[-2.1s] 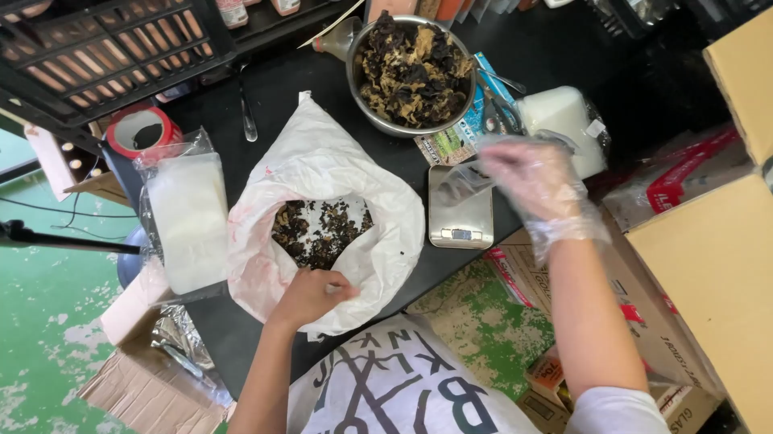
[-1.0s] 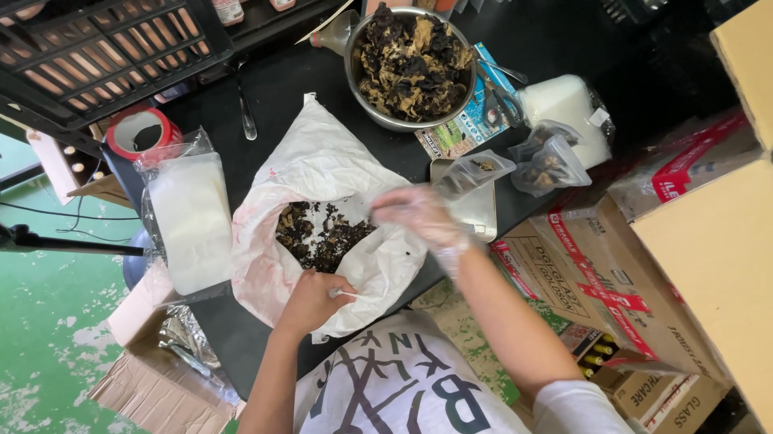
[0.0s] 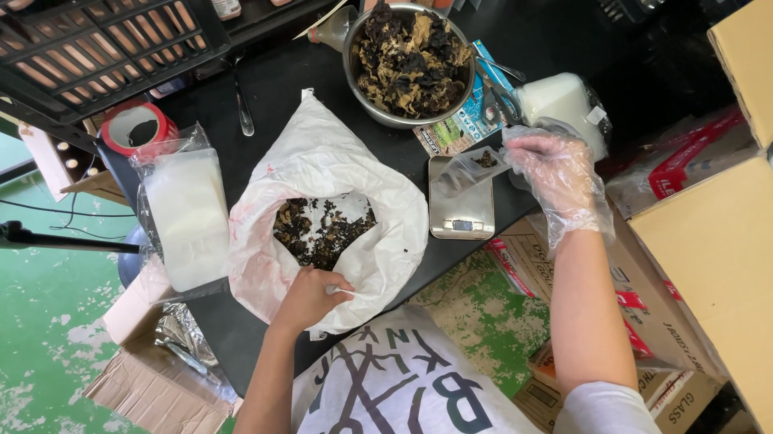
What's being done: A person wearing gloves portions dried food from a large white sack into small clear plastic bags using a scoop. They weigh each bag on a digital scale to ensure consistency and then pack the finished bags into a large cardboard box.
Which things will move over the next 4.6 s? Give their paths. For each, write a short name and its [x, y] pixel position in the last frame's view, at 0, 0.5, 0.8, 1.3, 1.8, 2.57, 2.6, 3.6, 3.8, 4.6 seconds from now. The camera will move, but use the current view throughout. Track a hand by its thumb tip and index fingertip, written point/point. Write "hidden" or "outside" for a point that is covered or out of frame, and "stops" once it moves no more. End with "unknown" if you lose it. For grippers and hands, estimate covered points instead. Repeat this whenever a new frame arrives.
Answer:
clear zip pouch of dried mushrooms: [470, 170] [465, 187] [434, 282] [429, 325] [423, 327] [417, 330] [417, 330] [421, 328] [421, 330] [410, 319]
left hand: [349, 297]/[351, 290] [372, 286]/[367, 254] [451, 288]/[443, 249] [450, 309]/[444, 297] [449, 320]/[438, 296] [444, 317]/[434, 298] [443, 316]/[433, 298] [451, 298]/[432, 298] [457, 303]/[424, 294] [435, 311]/[421, 281]
right hand: [505, 156]/[506, 144] [474, 179]/[479, 180] [442, 225]/[450, 234] [435, 277]/[420, 281] [447, 288]/[433, 298] [419, 299]/[428, 303] [417, 299]/[430, 304] [385, 290]/[398, 291] [393, 279]/[415, 293] [441, 292]/[415, 280]

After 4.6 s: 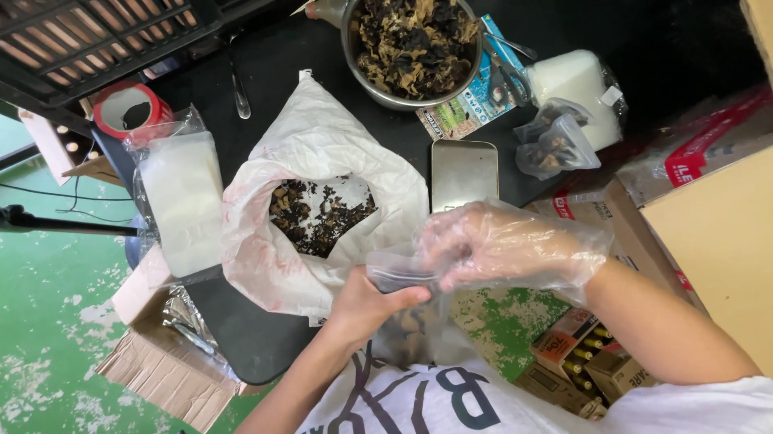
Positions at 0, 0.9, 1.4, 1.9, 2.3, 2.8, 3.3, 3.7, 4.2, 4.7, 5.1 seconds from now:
clear zip pouch of dried mushrooms: [408, 313] [412, 318] [411, 319] [408, 317] [413, 309] [413, 304] [411, 291] [385, 251] [374, 284] [371, 296] [364, 297]
left hand: [437, 302]/[423, 271] [443, 304]/[432, 284] [448, 310]/[438, 283] [438, 291]/[435, 281] [433, 281]/[432, 269] [424, 285]/[419, 288] [384, 233]/[387, 270] [367, 200]/[370, 235] [391, 246]/[387, 262] [382, 266]/[372, 259] [372, 255]/[370, 261]
right hand: [442, 285]/[416, 271] [441, 312]/[463, 306] [430, 312]/[444, 310] [448, 303]/[450, 306] [383, 281]/[392, 273] [389, 268]/[416, 270] [399, 237]/[407, 246] [389, 213]/[393, 215] [380, 246]/[388, 252] [375, 254]/[380, 263] [375, 254]/[376, 255]

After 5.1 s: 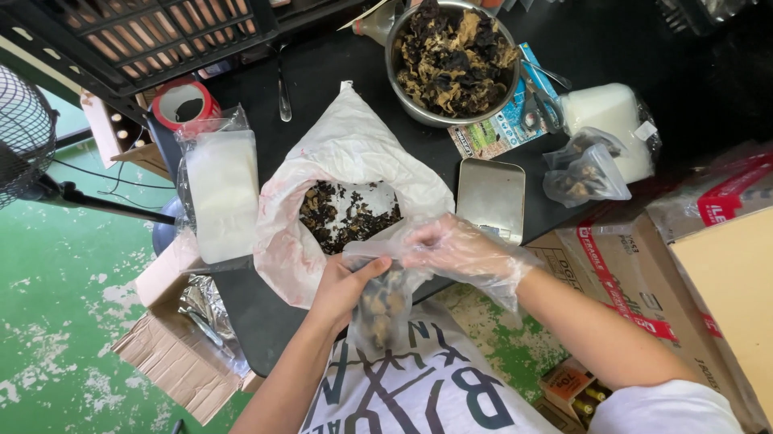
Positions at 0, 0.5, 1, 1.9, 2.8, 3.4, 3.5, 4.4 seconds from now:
clear zip pouch of dried mushrooms: [383, 301] [377, 273] [360, 254] [354, 236] [452, 223] [536, 192] [524, 185] [675, 246]
bunch of filled clear pouches: [585, 169] [585, 169] [585, 169] [585, 169] [585, 169] [585, 169] [587, 166] [746, 205]
left hand: [395, 261]/[391, 267] [382, 243]/[378, 253] [371, 220]/[354, 205] [364, 193]/[352, 207] [473, 182]/[461, 194] [568, 184]/[543, 174] [554, 171]/[527, 163] [702, 185]/[698, 191]
right hand: [400, 260]/[400, 261] [409, 240]/[402, 242] [376, 224]/[380, 227] [384, 204]/[394, 206] [484, 194]/[483, 200] [595, 174]/[596, 179] [625, 157]/[630, 159] outside

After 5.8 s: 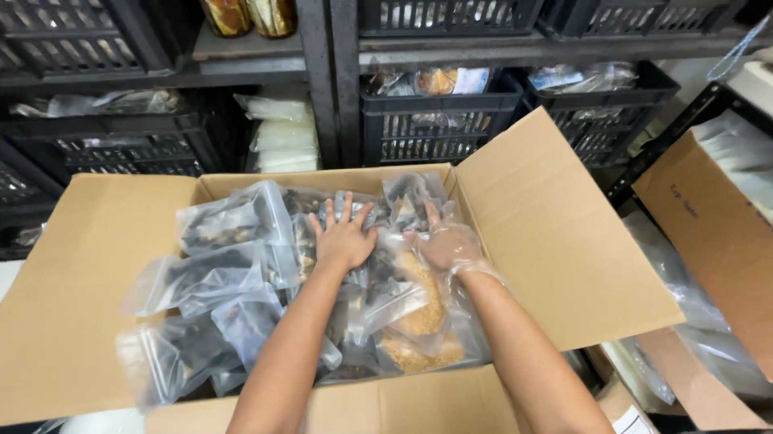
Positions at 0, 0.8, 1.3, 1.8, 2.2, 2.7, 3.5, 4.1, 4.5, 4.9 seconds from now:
sealed clear pouch of dark dried food: [236, 221] [268, 207] [297, 197] [320, 205] [298, 201] hidden hidden hidden hidden hidden
left hand: [375, 229]/[369, 207] [276, 192]/[259, 197] [300, 173]/[272, 190] [368, 232]/[356, 208] [282, 247]/[278, 226] [269, 243]/[269, 218] unknown
right hand: [404, 235]/[428, 202] [297, 263]/[305, 219] [380, 364]/[351, 339] [414, 251]/[440, 235] [354, 269]/[352, 226] [273, 290]/[272, 245] outside unknown

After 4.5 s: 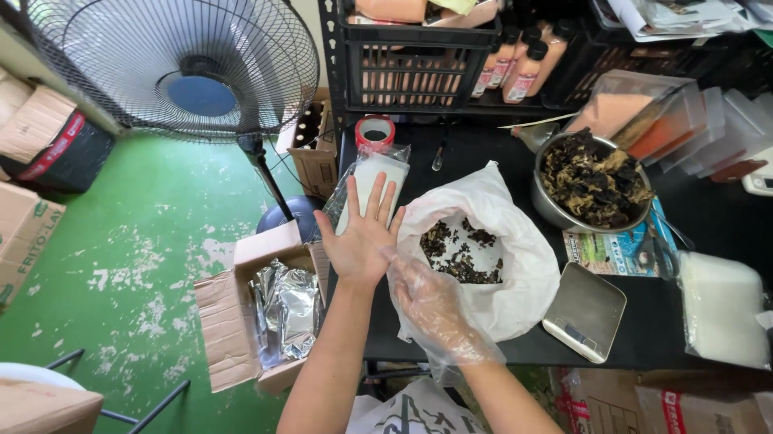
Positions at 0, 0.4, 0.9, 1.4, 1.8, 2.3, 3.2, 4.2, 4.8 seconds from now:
empty clear zip pouch: hidden hidden hidden hidden hidden hidden hidden [377, 192] [519, 115]
left hand: [309, 212]/[350, 175] [237, 292]/[255, 243] outside/[180, 431] outside outside outside [351, 235]/[360, 243] [370, 226]/[372, 215] [523, 169]/[528, 168]
right hand: [389, 280]/[394, 272] [347, 288]/[328, 256] [271, 406]/[240, 383] [261, 430]/[245, 410] [245, 433]/[239, 416] [257, 384]/[250, 375] [440, 256]/[434, 249] [473, 260]/[480, 252] [569, 159]/[566, 159]

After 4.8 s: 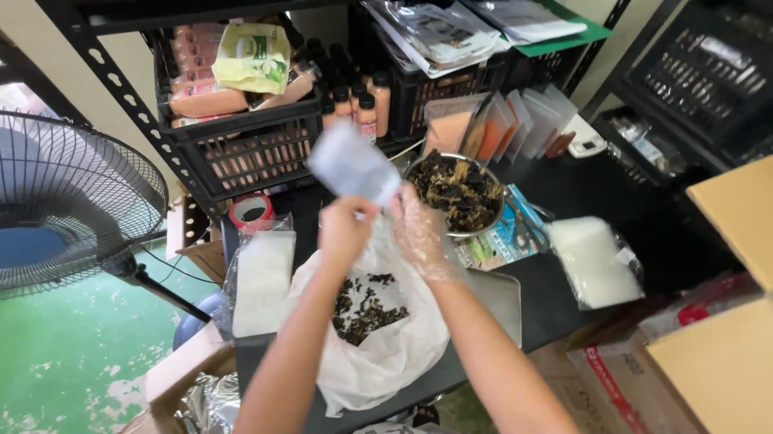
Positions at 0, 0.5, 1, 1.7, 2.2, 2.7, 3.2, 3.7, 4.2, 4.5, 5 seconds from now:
empty clear zip pouch: [354, 166] [388, 219] [371, 240] [370, 231] [409, 242] [405, 252] [398, 260] [393, 258] [294, 289] [322, 345] [406, 286]
left hand: [370, 213]/[374, 211] [404, 239]/[404, 238] [388, 267]/[390, 270] [395, 244]/[389, 244] [385, 239]/[369, 227] [375, 245]/[366, 233] [366, 250]/[367, 252] [363, 278]/[331, 233] [310, 292]/[293, 268] [329, 304]/[325, 294] [421, 246]/[409, 242]
right hand: [388, 199]/[391, 198] [398, 241]/[395, 250] [381, 265]/[384, 267] [414, 233]/[410, 220] [429, 267]/[425, 259] [428, 271]/[423, 258] [419, 285]/[420, 262] [421, 264]/[419, 250] [371, 307]/[380, 282] [347, 311]/[354, 287] [449, 198]/[446, 200]

